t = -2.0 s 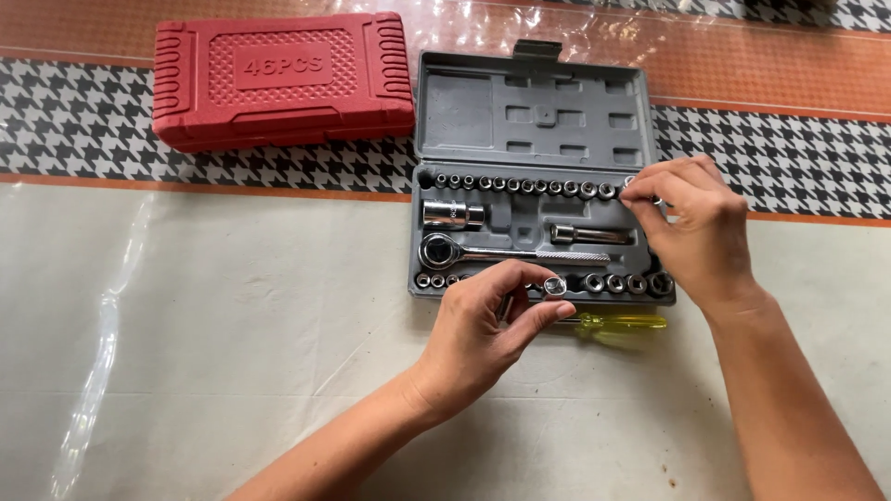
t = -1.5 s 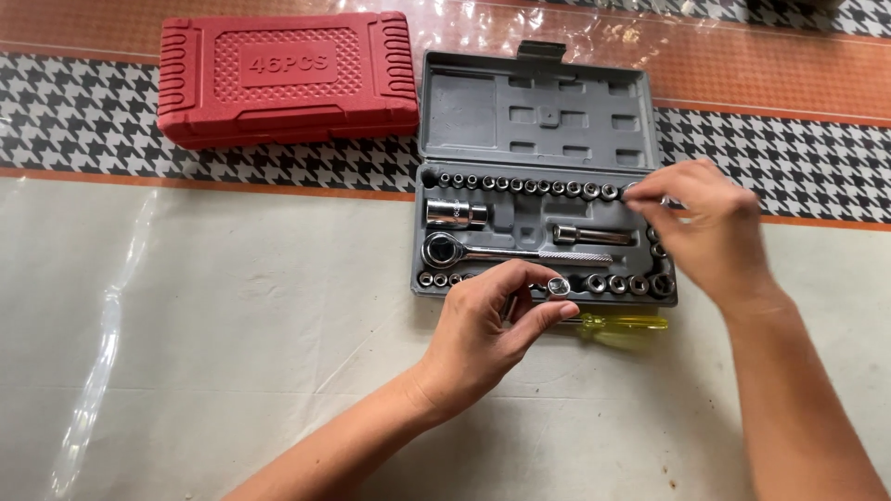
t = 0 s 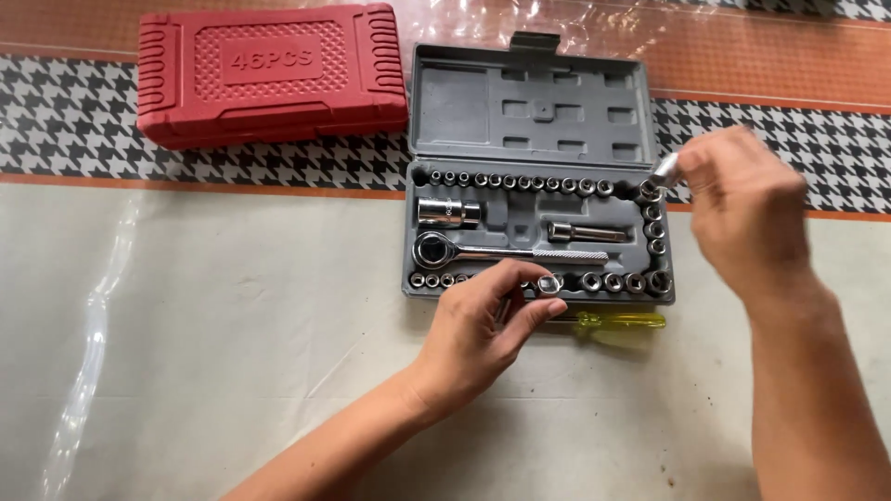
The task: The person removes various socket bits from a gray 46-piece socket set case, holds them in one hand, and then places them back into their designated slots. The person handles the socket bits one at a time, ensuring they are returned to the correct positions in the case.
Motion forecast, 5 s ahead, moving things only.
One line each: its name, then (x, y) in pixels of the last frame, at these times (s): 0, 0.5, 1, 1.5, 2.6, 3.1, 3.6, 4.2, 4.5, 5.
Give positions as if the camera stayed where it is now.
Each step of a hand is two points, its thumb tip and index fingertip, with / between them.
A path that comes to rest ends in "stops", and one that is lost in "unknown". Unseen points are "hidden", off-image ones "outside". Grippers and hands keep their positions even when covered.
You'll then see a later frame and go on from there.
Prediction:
handful of small chrome sockets: (548, 285) (540, 278) (578, 354) (594, 457) (593, 453) (598, 444) (595, 441) (562, 381) (574, 351) (591, 308)
medium chrome socket: (665, 170) (577, 243) (653, 177) (653, 183) (691, 209) hidden hidden hidden hidden hidden
left hand: (560, 305)/(548, 284) (550, 296)/(543, 282) (594, 380)/(583, 354) (608, 483)/(588, 457) (604, 479)/(589, 457) (612, 467)/(597, 451) (608, 466)/(591, 452) (609, 394)/(590, 405) (599, 329)/(590, 329) (596, 273)/(590, 279)
right hand: (682, 158)/(672, 174) (591, 263)/(574, 229) (662, 188)/(647, 161) (672, 195)/(642, 161) (712, 202)/(684, 187) (642, 299)/(639, 277) (647, 295)/(644, 274) (638, 299)/(635, 275) (612, 301)/(617, 275) (643, 278)/(640, 266)

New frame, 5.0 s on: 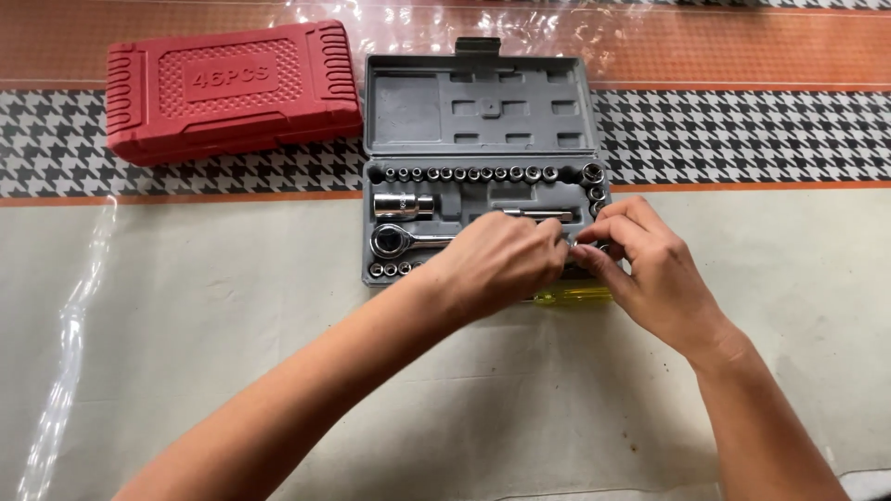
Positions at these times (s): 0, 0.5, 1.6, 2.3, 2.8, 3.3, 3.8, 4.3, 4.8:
handful of small chrome sockets: (538, 282) (553, 248) (547, 247) (558, 255) (566, 261) (569, 264) (504, 296) (496, 304) (497, 308)
medium chrome socket: hidden hidden hidden hidden (585, 257) (588, 252) (607, 246) (585, 256) (575, 257)
left hand: (545, 251)/(542, 258) (513, 244)/(523, 251) (510, 255)/(517, 258) (534, 257)/(535, 270) (537, 258)/(542, 258) (583, 271)/(562, 258) (525, 311)/(506, 294) (515, 318)/(497, 302) (516, 322)/(498, 301)
right hand: (582, 250)/(581, 239) (565, 261)/(568, 244) (556, 264)/(554, 249) (574, 263)/(568, 253) (590, 271)/(581, 247) (592, 263)/(591, 245) (603, 268)/(609, 233) (587, 274)/(582, 245) (601, 260)/(597, 240)

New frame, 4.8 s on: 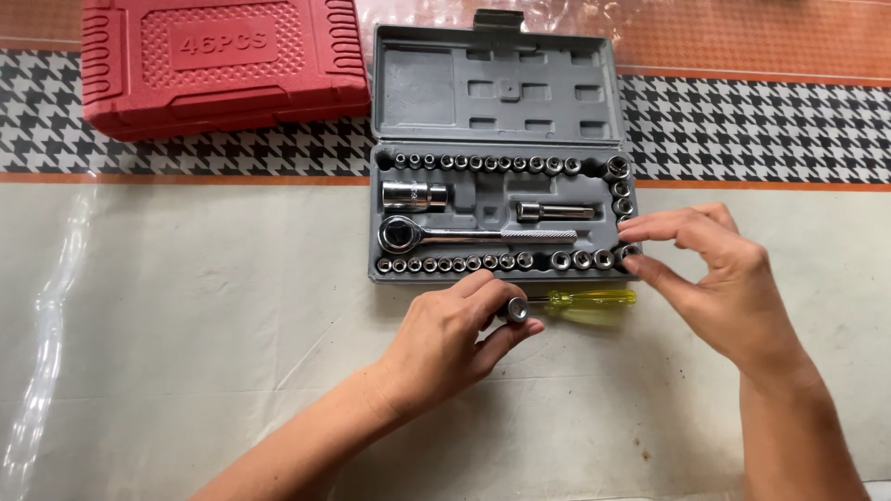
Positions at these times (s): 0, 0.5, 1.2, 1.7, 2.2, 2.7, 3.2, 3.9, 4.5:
handful of small chrome sockets: (515, 310) (526, 316) (531, 344) (504, 335) (504, 335) (504, 337) (516, 358) stops
medium chrome socket: hidden hidden (600, 165) (592, 163) (594, 166) (593, 165) (596, 163) (632, 143) (629, 150)
left hand: (535, 326)/(516, 303) (525, 328)/(521, 317) (558, 356)/(581, 336) (481, 259)/(567, 289) (480, 259)/(569, 293) (484, 261)/(571, 295) (516, 289)/(582, 330) (520, 293)/(574, 327) (521, 295)/(574, 328)
right hand: (628, 262)/(625, 240) (537, 341)/(534, 305) (611, 174)/(601, 149) (600, 173)/(591, 154) (601, 172)/(591, 150) (598, 173)/(589, 155) (597, 175)/(596, 154) (643, 154)/(641, 122) (630, 171)/(644, 104)

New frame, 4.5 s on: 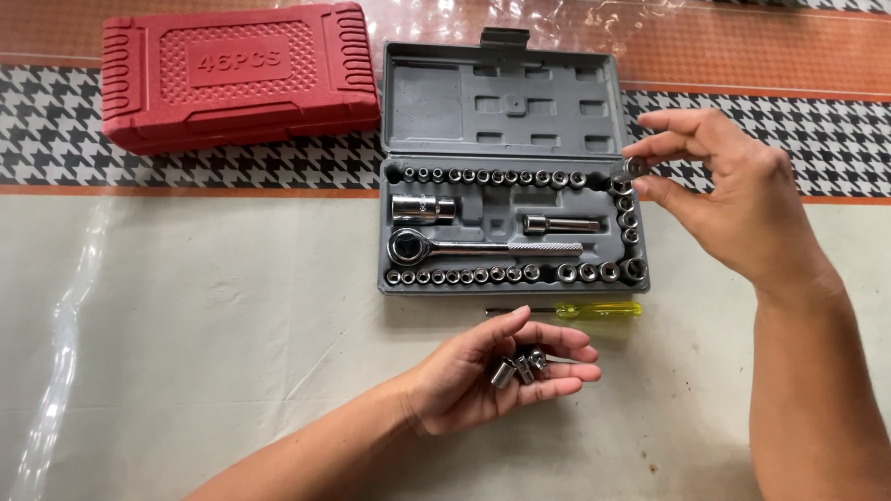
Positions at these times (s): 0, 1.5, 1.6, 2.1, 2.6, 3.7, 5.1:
medium chrome socket: (635, 167) (627, 166) (659, 141) (680, 169) (701, 196) hidden (674, 193)
large chrome socket: (621, 185) (621, 185) (621, 185) (620, 182) (644, 189) (618, 233) (615, 180)
right hand: (635, 187)/(648, 123) (636, 171)/(643, 127) (677, 136)/(665, 125) (615, 181)/(630, 182) (653, 207)/(654, 180) (636, 237)/(607, 229) (627, 192)/(631, 188)

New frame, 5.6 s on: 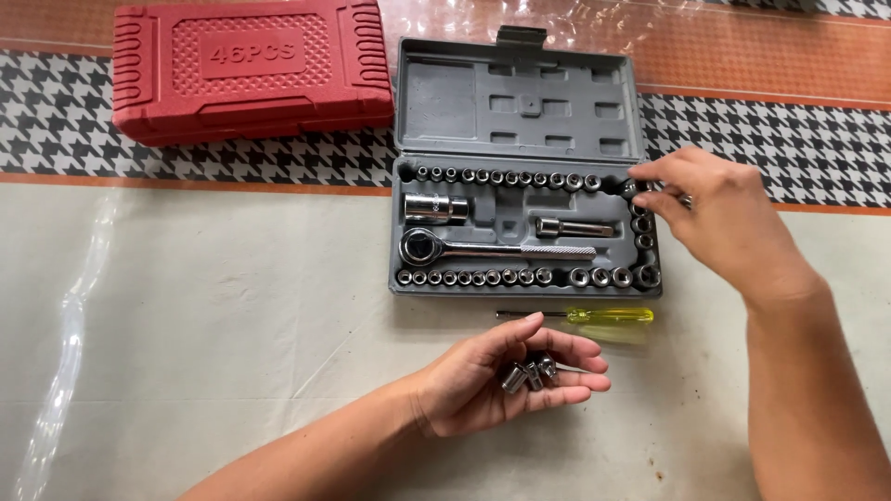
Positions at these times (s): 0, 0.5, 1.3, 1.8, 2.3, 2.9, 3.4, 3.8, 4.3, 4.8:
medium chrome socket: (686, 202) hidden hidden hidden (700, 185) (691, 186) (721, 175) (749, 165) (710, 163) (717, 166)
large chrome socket: (635, 186) (632, 182) (640, 185) (712, 117) (647, 183) (640, 183) (642, 185) (640, 185) (648, 161) (686, 139)
right hand: (638, 199)/(635, 176) (633, 197)/(623, 174) (626, 199)/(646, 180) (705, 118)/(698, 100) (644, 198)/(645, 171) (643, 197)/(639, 176) (669, 201)/(639, 179) (691, 156)/(686, 137) (646, 160)/(664, 151) (698, 110)/(666, 116)

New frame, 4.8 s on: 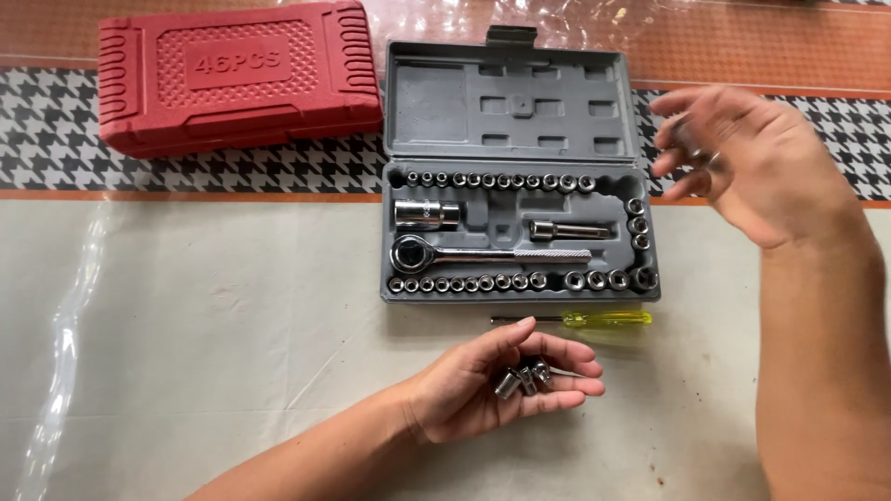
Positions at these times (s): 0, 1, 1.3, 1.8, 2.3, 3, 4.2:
medium chrome socket: (714, 163) (693, 179) (688, 187) hidden hidden hidden hidden
large chrome socket: (682, 136) (636, 181) stops
large dark chrome socket: (643, 278) (643, 278) (643, 278) (643, 278) (643, 278) (709, 252) (644, 280)
right hand: (694, 107)/(662, 113) (642, 197)/(635, 172) (641, 194)/(622, 176) (640, 192)/(631, 173) (644, 305)/(645, 270) (731, 251)/(692, 249) (678, 292)/(663, 242)

